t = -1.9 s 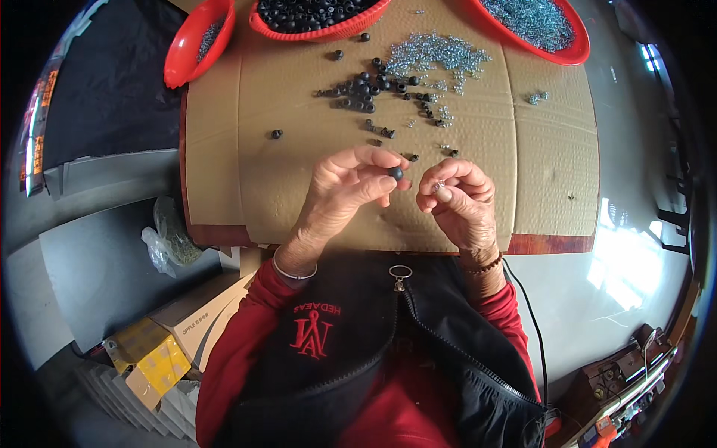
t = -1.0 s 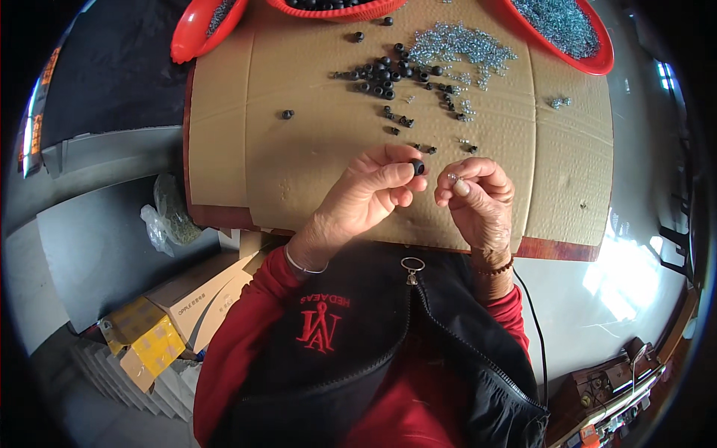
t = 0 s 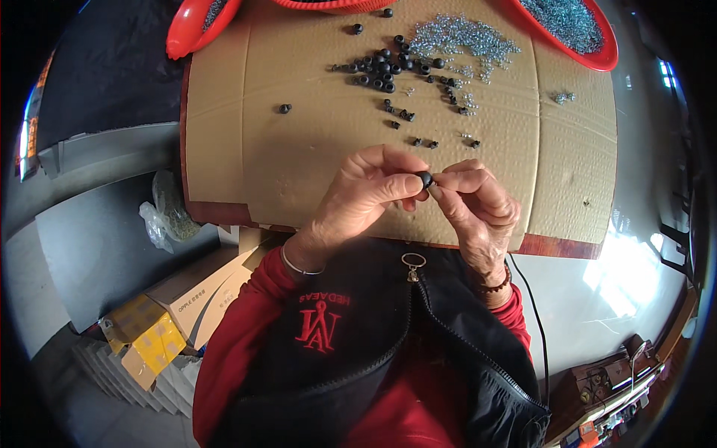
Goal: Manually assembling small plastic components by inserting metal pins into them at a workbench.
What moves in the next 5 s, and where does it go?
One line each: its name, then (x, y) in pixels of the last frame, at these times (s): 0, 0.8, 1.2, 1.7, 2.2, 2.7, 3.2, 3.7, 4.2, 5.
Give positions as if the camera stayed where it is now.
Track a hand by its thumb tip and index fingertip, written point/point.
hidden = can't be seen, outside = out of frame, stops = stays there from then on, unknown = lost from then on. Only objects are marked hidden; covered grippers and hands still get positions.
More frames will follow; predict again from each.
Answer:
round black plastic shell: (425, 179) (413, 190) (406, 202) (386, 187) (397, 182) (415, 186) (422, 191) (420, 189) (409, 198) (383, 207)
small black plastic plunger: (432, 144) (432, 144) (432, 144) (432, 147) (432, 168) (446, 192) (439, 199) (431, 195) (417, 206) hidden
small metal spring: (434, 180) (423, 193) hidden hidden hidden hidden hidden hidden hidden hidden
left hand: (410, 180)/(417, 166) (402, 193)/(408, 182) (399, 207)/(404, 198) (377, 186)/(382, 177) (384, 177)/(395, 170) (398, 182)/(410, 173) (406, 186)/(420, 178) (409, 189)/(417, 178) (403, 196)/(415, 157) (379, 207)/(385, 176)
right hand: (435, 194)/(441, 188) (420, 204)/(431, 197) (410, 214)/(423, 196) (443, 154)/(436, 137) (437, 174)/(435, 163) (450, 199)/(451, 186) (439, 208)/(450, 199) (434, 200)/(441, 192) (422, 216)/(423, 191) (398, 223)/(393, 196)

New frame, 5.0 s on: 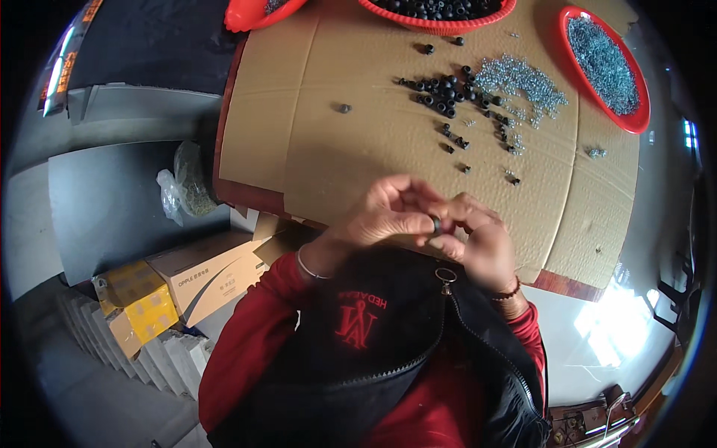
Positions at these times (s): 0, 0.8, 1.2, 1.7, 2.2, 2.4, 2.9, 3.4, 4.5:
round black plastic shell: (435, 224) (366, 119) stops
round black plastic shell: hidden hidden hidden (469, 140) (456, 181) (463, 185) (467, 191) (465, 202) (439, 191)
small metal spring: hidden hidden hidden (500, 173) (488, 194) (483, 200) (482, 204) (472, 206) hidden
left hand: (427, 223)/(436, 194) (430, 121)/(433, 107) (448, 119)/(447, 106) (464, 145)/(468, 130) (442, 182)/(459, 169) (455, 185)/(467, 172) (456, 193)/(471, 175) (455, 205)/(464, 189) (426, 185)/(436, 181)
right hand: (440, 240)/(440, 214) (489, 142)/(483, 127) (485, 151)/(486, 144) (502, 181)/(505, 172) (491, 203)/(498, 192) (490, 212)/(497, 198) (484, 214)/(491, 206) (470, 216)/(481, 211) (477, 178)/(474, 165)

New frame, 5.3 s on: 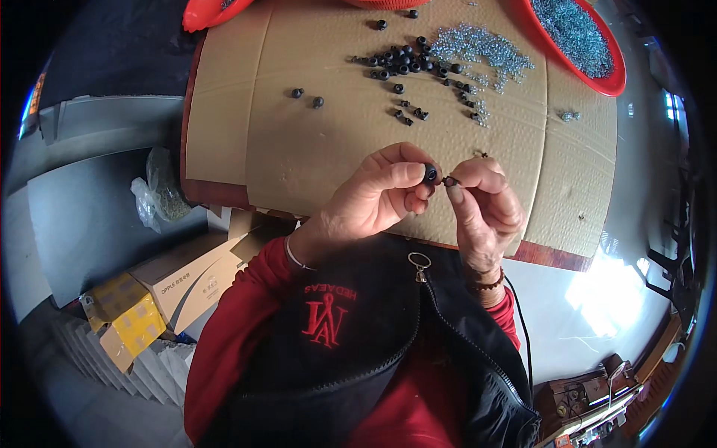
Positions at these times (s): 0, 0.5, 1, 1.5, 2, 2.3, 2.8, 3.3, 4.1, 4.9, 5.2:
round black plastic shell: (429, 174) (432, 178) (429, 177) (424, 183) (414, 212) (402, 212) (385, 194) (384, 192) hidden (295, 125) (295, 125)
small black plastic plunger: (450, 181) (442, 185) (439, 185) (429, 192) hidden hidden hidden hidden hidden hidden hidden
left hand: (412, 167)/(422, 162) (413, 169)/(426, 168) (416, 169)/(422, 167) (414, 183)/(415, 159) (407, 215)/(414, 160) (397, 213)/(409, 183) (381, 195)/(388, 173) (378, 191)/(383, 170) (315, 95)/(310, 87) (392, 97)/(393, 81) (408, 106)/(406, 88)
right hand: (450, 191)/(457, 178) (444, 190)/(453, 181) (440, 189)/(449, 181) (432, 202)/(432, 161) (416, 232)/(411, 202) (407, 230)/(403, 208) (396, 214)/(387, 193) (395, 209)/(384, 186) (496, 135)/(498, 126) (489, 142)/(495, 138) (491, 141)/(495, 134)

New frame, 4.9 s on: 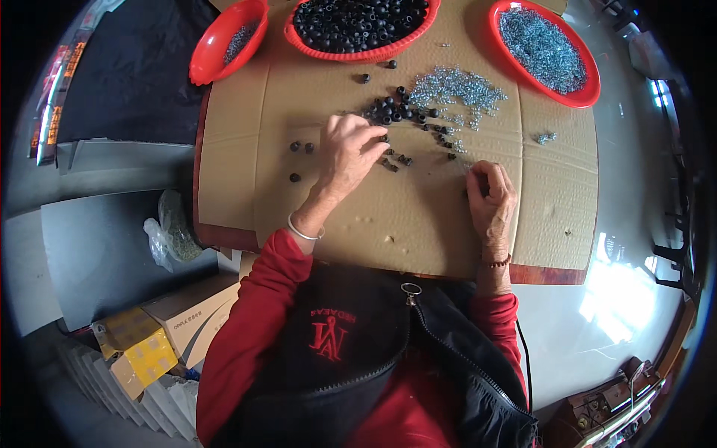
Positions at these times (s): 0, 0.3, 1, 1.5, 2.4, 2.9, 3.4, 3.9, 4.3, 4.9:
round black plastic shell: (383, 138) (390, 142) (403, 182) (412, 189) (411, 204) (411, 203) (411, 205) (412, 203) (410, 202) (415, 217)
small metal spring: hidden hidden hidden hidden (445, 203) (442, 214) (452, 207) (441, 205) (436, 203) (424, 220)
left hand: (380, 145)/(380, 130) (392, 154)/(390, 137) (391, 185)/(399, 170) (407, 190)/(411, 181) (399, 208)/(405, 190) (398, 206)/(404, 190) (398, 206)/(407, 190) (399, 204)/(408, 188) (398, 204)/(407, 189) (406, 219)/(410, 209)
right hand: (472, 176)/(476, 172) (473, 175)/(475, 168) (468, 183)/(467, 175) (461, 180)/(461, 172) (446, 211)/(445, 198) (450, 217)/(448, 207) (462, 209)/(458, 195) (448, 209)/(447, 198) (440, 213)/(442, 202) (426, 228)/(434, 223)

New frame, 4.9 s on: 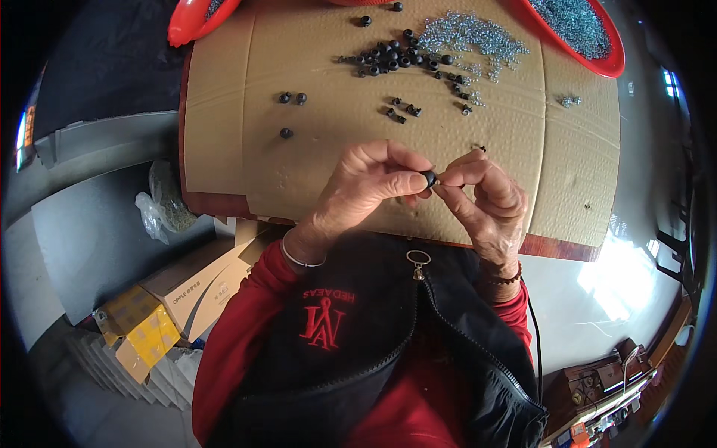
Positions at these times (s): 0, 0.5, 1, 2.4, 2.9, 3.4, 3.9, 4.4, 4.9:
round black plastic shell: (429, 179) (422, 186) (413, 213) (428, 184) (431, 183) (434, 183) (432, 188) (423, 183) (418, 205)
small black plastic plunger: (482, 149) (482, 149) (482, 149) (462, 185) (456, 184) (444, 191) (440, 193) (431, 188) (423, 213)
left hand: (417, 180)/(422, 169) (412, 188)/(416, 178) (406, 213)/(411, 204) (411, 179)/(422, 170) unknown
right hand: (440, 191)/(451, 186) (430, 202)/(443, 193) (417, 221)/(432, 203) (464, 193)/(468, 181) (458, 196)/(466, 184) (448, 196)/(460, 190) (441, 203)/(454, 191) (437, 197)/(444, 187) (423, 227)/(420, 191)

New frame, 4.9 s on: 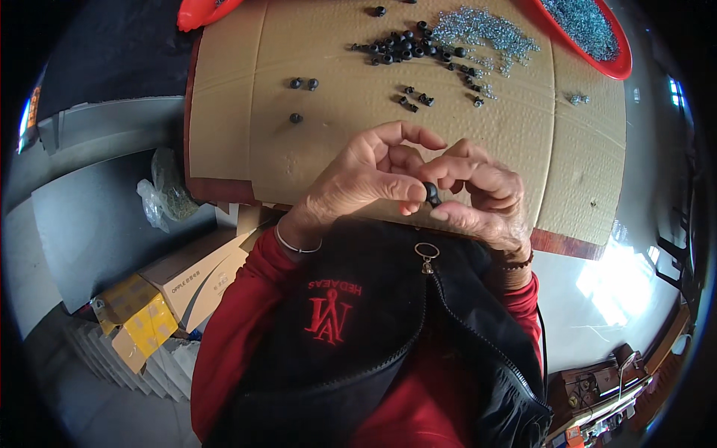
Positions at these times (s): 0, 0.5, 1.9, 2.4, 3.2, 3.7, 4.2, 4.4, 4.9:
round black plastic shell: (430, 193) (420, 237) (291, 111) stops
round black plastic shell: hidden hidden hidden hidden hidden (444, 60) (444, 60) (444, 59) (423, 99)
left hand: (424, 184)/(435, 149) (411, 242)/(430, 201) (431, 112)/(428, 94) (457, 82)/(458, 74) (457, 78)/(457, 65) (431, 84)/(438, 72) (435, 64)/(432, 49) (444, 65)/(437, 55) (412, 104)/(416, 87)
right hand: (436, 215)/(432, 179) (417, 252)/(417, 228) (472, 137)/(477, 122) (492, 131)/(495, 122) (494, 132)/(497, 122) (508, 128)/(509, 121) (504, 131)/(506, 122) (504, 129)/(506, 121) (490, 102)/(496, 98)

